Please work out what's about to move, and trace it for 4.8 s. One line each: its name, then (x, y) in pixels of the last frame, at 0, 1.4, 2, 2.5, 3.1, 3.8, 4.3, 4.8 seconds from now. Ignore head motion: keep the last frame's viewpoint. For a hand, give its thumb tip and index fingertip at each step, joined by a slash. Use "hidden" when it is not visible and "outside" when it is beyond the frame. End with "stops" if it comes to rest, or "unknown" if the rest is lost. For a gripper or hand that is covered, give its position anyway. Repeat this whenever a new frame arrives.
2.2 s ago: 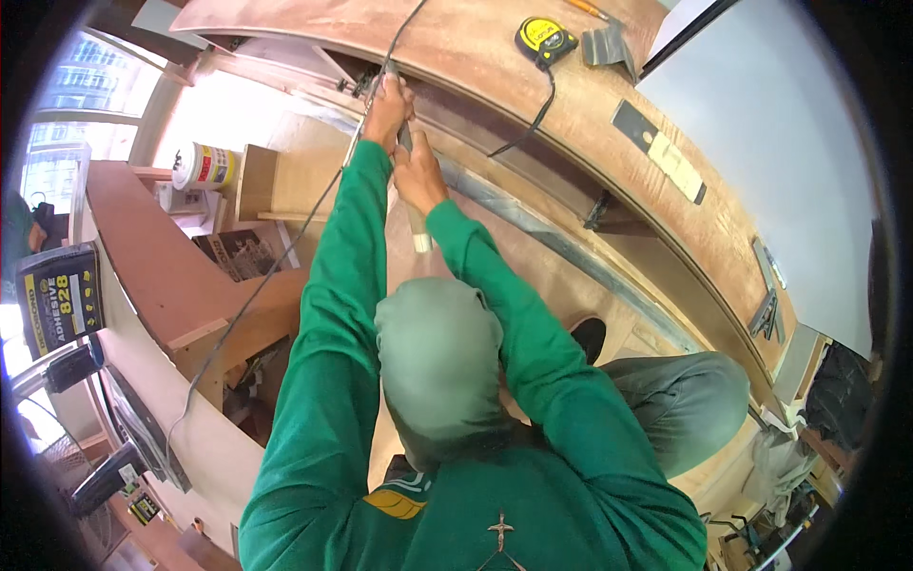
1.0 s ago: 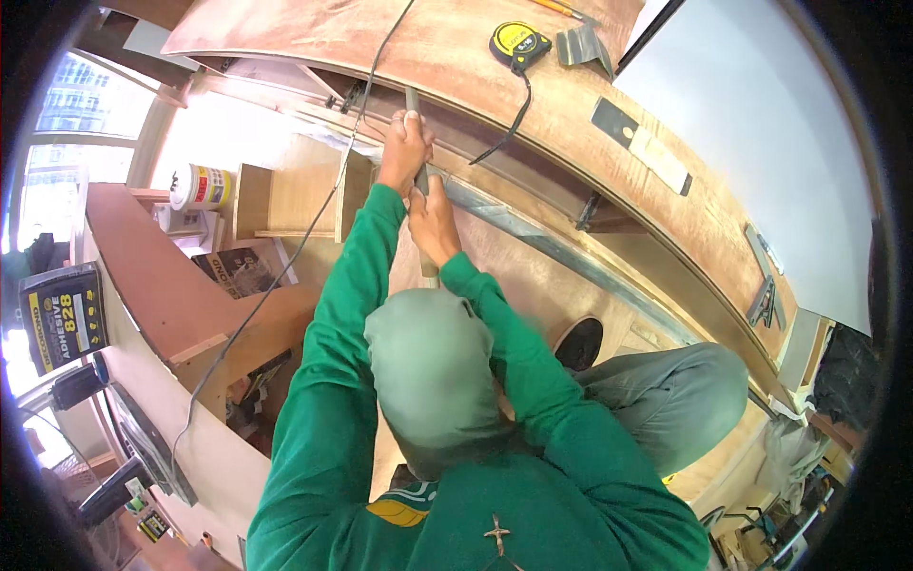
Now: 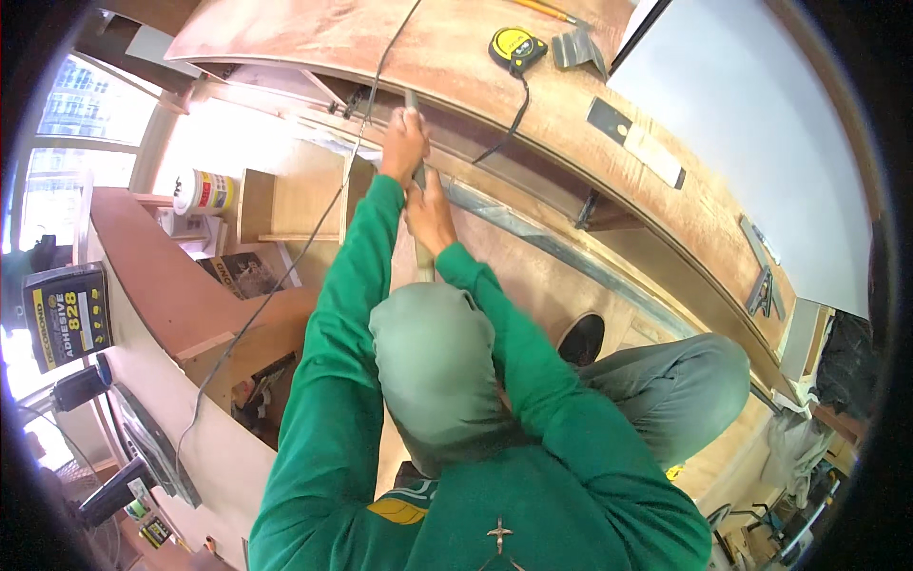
metal file with wooden handle: (419, 174) (618, 146) (627, 149) stops
folded gray sandpaper: (576, 50) (576, 50) (549, 49) (566, 36) (436, 152) hidden hidden hidden
left hand: (414, 111)/(421, 120) (423, 98)/(423, 102) (406, 99)/(416, 102) (435, 137)/(444, 134) (417, 146)/(427, 140) (434, 129)/(428, 116) (411, 178)/(409, 164) (370, 263)/(368, 252)
right hand: (411, 183)/(417, 178) (629, 172)/(630, 154) (558, 45)/(547, 13) (574, 28)/(572, 21) (460, 170)/(434, 153) (458, 159)/(433, 127) (465, 148)/(438, 123) (467, 143)/(441, 118)

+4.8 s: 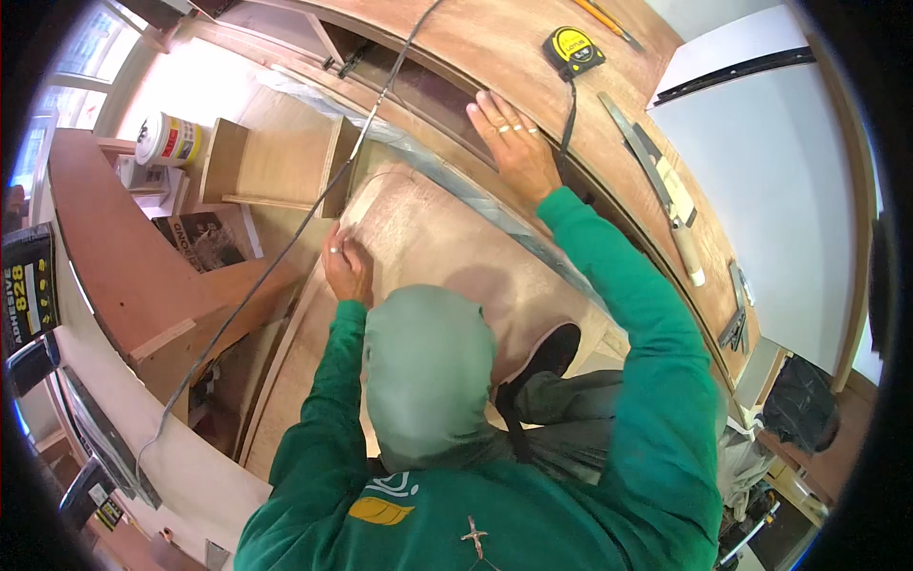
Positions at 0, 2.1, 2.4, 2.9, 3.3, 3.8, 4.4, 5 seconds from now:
left hand: (349, 244)/(348, 230) (347, 268)/(336, 256) (348, 267)/(335, 255) (343, 269)/(333, 258) (345, 267)/(332, 255) (338, 267)/(327, 258) (353, 244)/(343, 231) (344, 261)/(333, 250)
right hand: (490, 135)/(471, 102) (448, 112)/(423, 85) (445, 113)/(420, 83) (507, 156)/(484, 124) (496, 152)/(475, 118) (446, 129)/(428, 100) (417, 96)/(402, 71) (413, 93)/(389, 66)

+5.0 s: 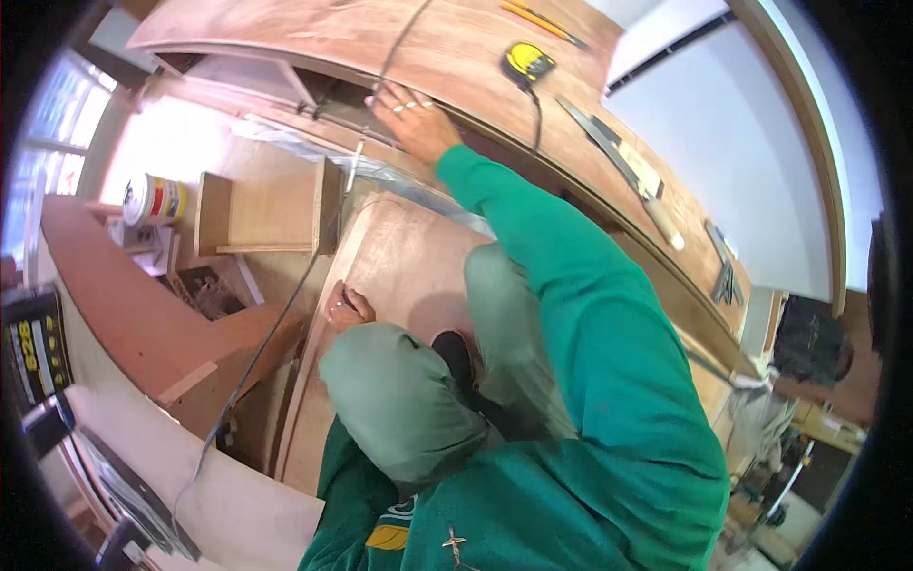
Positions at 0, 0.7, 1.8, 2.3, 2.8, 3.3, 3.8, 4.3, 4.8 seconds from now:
folded gray sandpaper: hidden hidden hidden hidden hidden (599, 306) (632, 380) (624, 419) (655, 403)
left hand: (349, 291)/(337, 281) (354, 291)/(343, 283) (353, 294)/(340, 285) (355, 294)/(339, 286) (456, 137)/(441, 97) (520, 160)/(523, 155) (583, 194)/(587, 191) (592, 209)/(596, 203) (609, 219)/(612, 217)
right hand: (396, 123)/(371, 100) (408, 124)/(385, 102) (471, 160)/(449, 133) (521, 207)/(509, 174) (592, 288)/(582, 257) (612, 316)/(615, 285) (643, 393)/(657, 366) (631, 432)/(646, 404) (663, 409)/(670, 387)

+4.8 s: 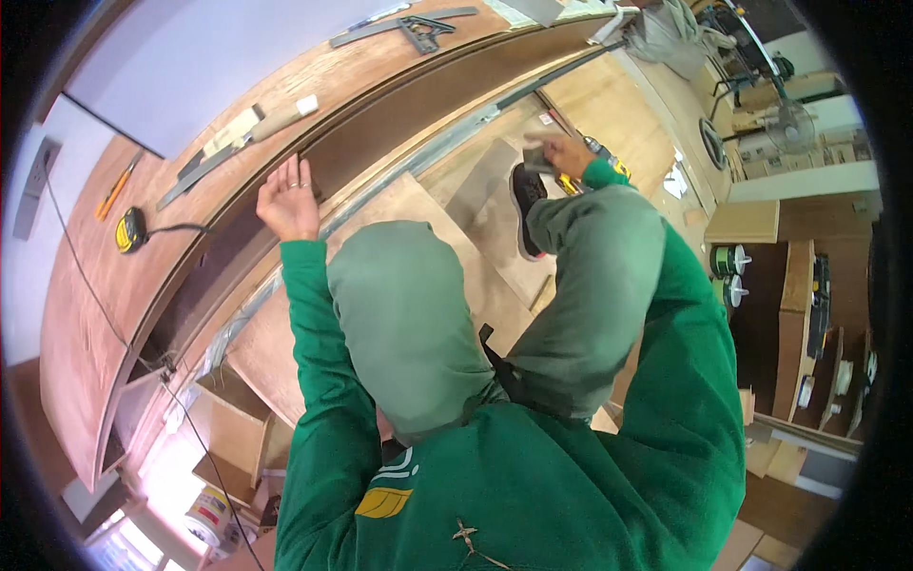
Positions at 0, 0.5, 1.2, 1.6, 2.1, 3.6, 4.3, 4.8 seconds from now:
folded gray sandpaper: (538, 158) (507, 165) (498, 173) stops
yellow and black cordless drill: (599, 157) (599, 157) (587, 159) (623, 154) (639, 117) (637, 122) (642, 112) (642, 112)
left hand: (272, 179)/(277, 171) (286, 179)/(289, 165) (324, 134)/(328, 133) (338, 119)/(348, 119) (341, 113)/(349, 117) (380, 96)/(382, 95) (469, 52)/(473, 51) (469, 57)/(472, 53)
right hand: (547, 153)/(525, 135) (516, 160)/(499, 153) (591, 171)/(598, 146) (628, 155)/(634, 145) (634, 112)/(640, 108) (641, 118)/(643, 104) (570, 55)/(569, 43) (506, 39)/(491, 34)

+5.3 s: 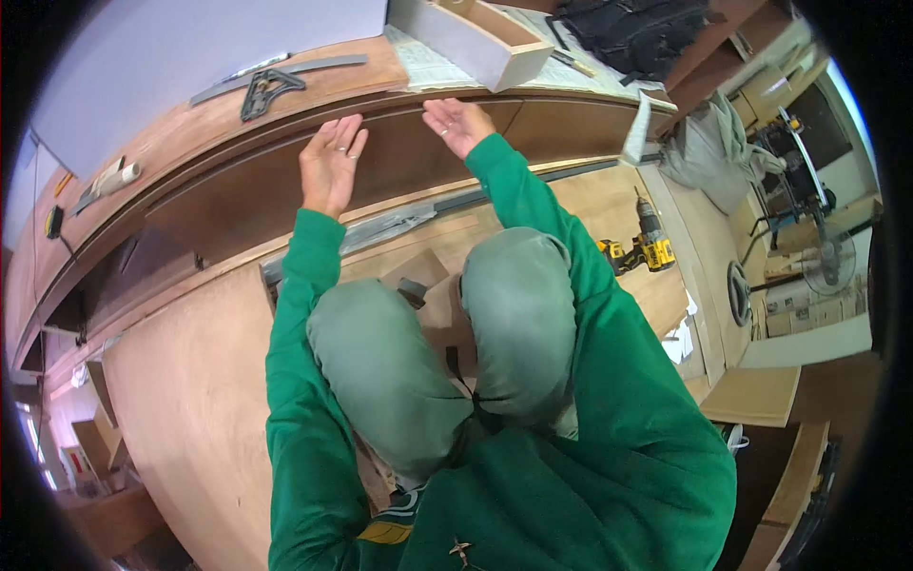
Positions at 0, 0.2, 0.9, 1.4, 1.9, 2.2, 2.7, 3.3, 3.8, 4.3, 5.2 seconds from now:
folded gray sandpaper: (411, 291) (411, 291) (411, 291) (411, 291) (411, 291) (410, 295) (466, 122) (470, 126) (470, 111) (512, 103) (493, 108)
left hand: (328, 127)/(339, 122) (326, 132)/(341, 122) (322, 136)/(338, 122) (317, 138)/(329, 124) (321, 133)/(336, 120) (356, 144)/(366, 141) (446, 123)/(451, 100) (469, 77)/(475, 64) (466, 65)/(471, 63) (469, 65)/(470, 62) (479, 81)/(481, 68)
right hand: (448, 103)/(446, 97) (485, 97)/(477, 95) (522, 93)/(535, 90) (537, 64)/(560, 48) (423, 274)/(406, 258) (418, 303)/(411, 285) (474, 127)/(471, 125) (483, 120)/(483, 127) (466, 107)/(460, 107) (505, 102)/(491, 106) (492, 108)/(484, 111)

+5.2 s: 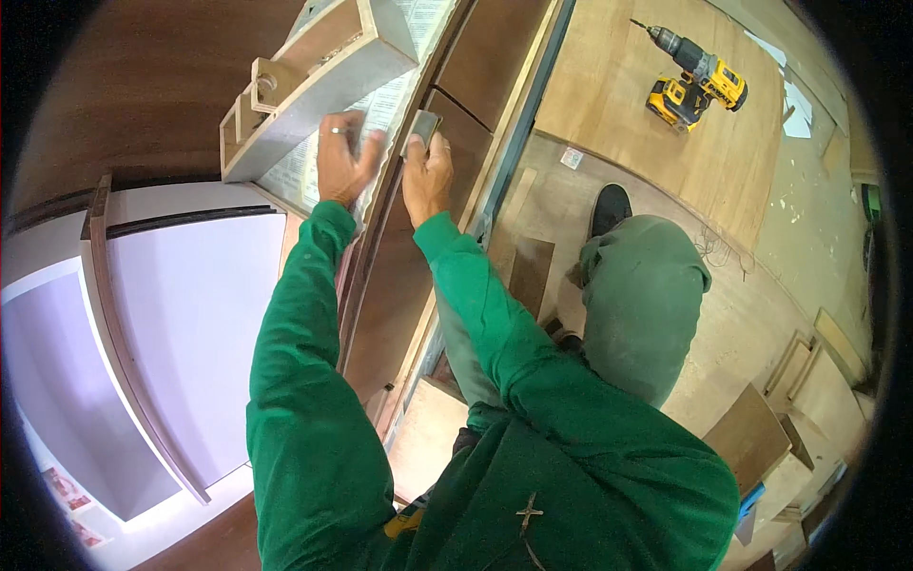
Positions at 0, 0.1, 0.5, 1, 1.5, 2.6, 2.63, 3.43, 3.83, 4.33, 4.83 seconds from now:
folded gray sandpaper: (422, 131) (432, 127) (442, 132) (421, 122) (424, 118) (471, 60) (479, 53) (464, 36) (478, 45) (477, 46) (472, 29)
left hand: (380, 134)/(366, 119) (400, 140)/(376, 115) (387, 171)/(383, 130) (366, 132)/(363, 123) (365, 133)/(362, 126) stops
right hand: (420, 136)/(421, 137) (429, 135)/(428, 132) (441, 142)/(438, 140) (414, 133)/(413, 136) (416, 135)/(414, 146) (469, 70)/(458, 71) (481, 64)/(468, 66) (467, 54)/(451, 53) (476, 60)/(459, 58) (471, 62)/(462, 61) (481, 44)/(466, 40)

